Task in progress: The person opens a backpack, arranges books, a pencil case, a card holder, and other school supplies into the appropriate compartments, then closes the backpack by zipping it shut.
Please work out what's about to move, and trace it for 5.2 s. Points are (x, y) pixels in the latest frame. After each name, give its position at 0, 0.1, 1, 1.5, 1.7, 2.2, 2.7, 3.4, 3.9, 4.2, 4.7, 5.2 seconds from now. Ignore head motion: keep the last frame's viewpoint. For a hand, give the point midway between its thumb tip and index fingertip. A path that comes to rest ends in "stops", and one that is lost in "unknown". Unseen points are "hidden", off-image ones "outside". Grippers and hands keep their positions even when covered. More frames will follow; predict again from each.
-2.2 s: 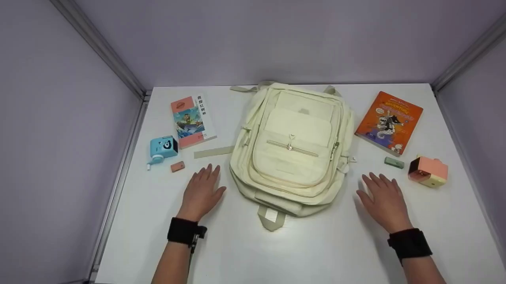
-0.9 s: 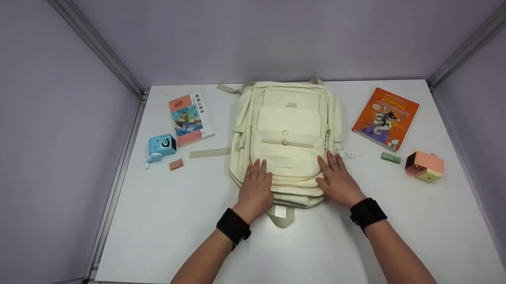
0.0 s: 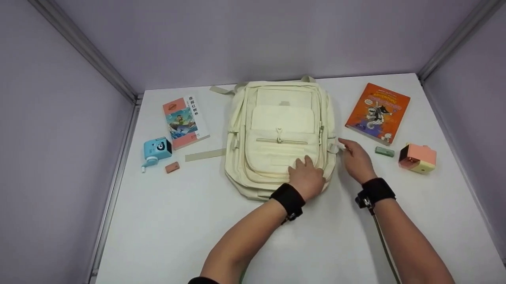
left hand: (321, 174) (319, 173) (316, 171) (316, 172) (317, 173) (319, 175) (318, 175) (320, 175) (320, 175) (319, 177) (304, 188) (303, 175)
right hand: (340, 144) (345, 143) (337, 143) (337, 154) (338, 157) (338, 160) (337, 170) (338, 169) (334, 180) (331, 184) stops

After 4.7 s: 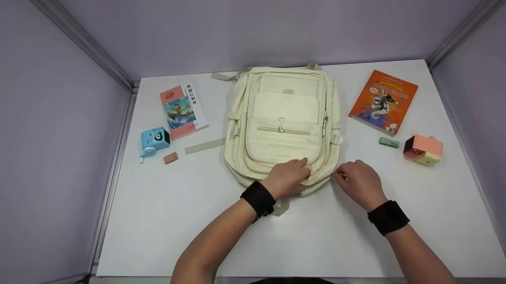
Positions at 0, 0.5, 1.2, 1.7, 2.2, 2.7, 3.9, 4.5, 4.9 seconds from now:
left hand: (306, 180) (305, 166) (306, 164) (297, 172) (275, 166) (277, 162) (277, 161) (276, 164) (254, 167)
right hand: (334, 174) (335, 177) (323, 182) (315, 181) (317, 180) (319, 177) (298, 176) (292, 174) (293, 175)

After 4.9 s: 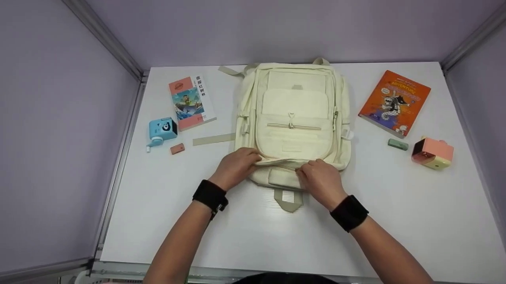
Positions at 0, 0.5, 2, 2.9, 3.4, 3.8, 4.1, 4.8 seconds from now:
left hand: (261, 162) (266, 159) (272, 159) (272, 160) (272, 160) (274, 161) (266, 163) (263, 160)
right hand: (300, 172) (308, 171) (303, 169) (301, 173) (285, 172) (284, 172) (283, 171) (276, 172)

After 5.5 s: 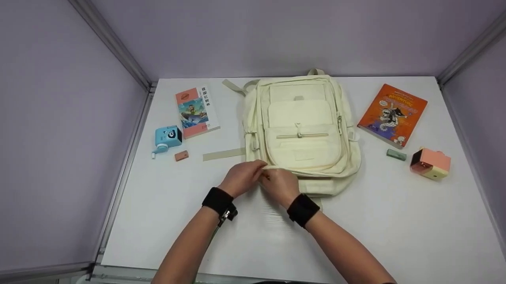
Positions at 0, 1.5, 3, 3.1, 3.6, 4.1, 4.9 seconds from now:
left hand: (265, 167) (260, 178) (250, 175) (249, 174) (246, 169) (244, 157) (242, 138)

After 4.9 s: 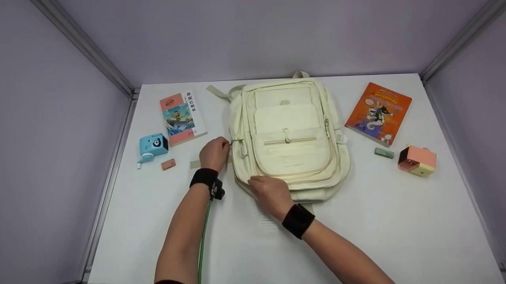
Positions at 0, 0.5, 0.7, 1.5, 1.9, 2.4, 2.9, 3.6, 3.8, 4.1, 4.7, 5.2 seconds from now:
cream backpack: (289, 140) (288, 141) (288, 142) (288, 142) (285, 143) (281, 143) stops
orange book: (379, 114) (379, 114) (379, 114) (379, 114) (379, 114) (379, 114) (379, 115) (364, 119) (361, 125) (361, 134) (360, 149) (359, 149)
left hand: (230, 143) (247, 145) (264, 161) (283, 180) (276, 171) (267, 158) (260, 151) (263, 155) (263, 155) (263, 155) (263, 157) (265, 159)
right hand: (252, 182) (252, 183) (266, 184) (319, 177) (331, 162) (358, 139) (358, 130) (351, 139) (351, 146) (353, 157) (357, 171) (373, 170)

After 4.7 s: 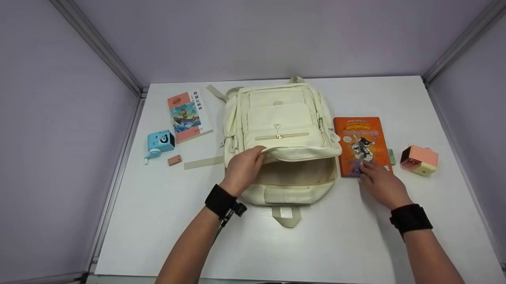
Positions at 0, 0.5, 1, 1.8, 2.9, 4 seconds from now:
orange book: (362, 147) (362, 147) (362, 147) (363, 145) (372, 173) (298, 160)
left hand: (267, 153) (269, 155) (269, 154) (270, 155) (274, 147) (277, 147)
right hand: (359, 169) (376, 169) (378, 166) (382, 158) (402, 168) (309, 144)

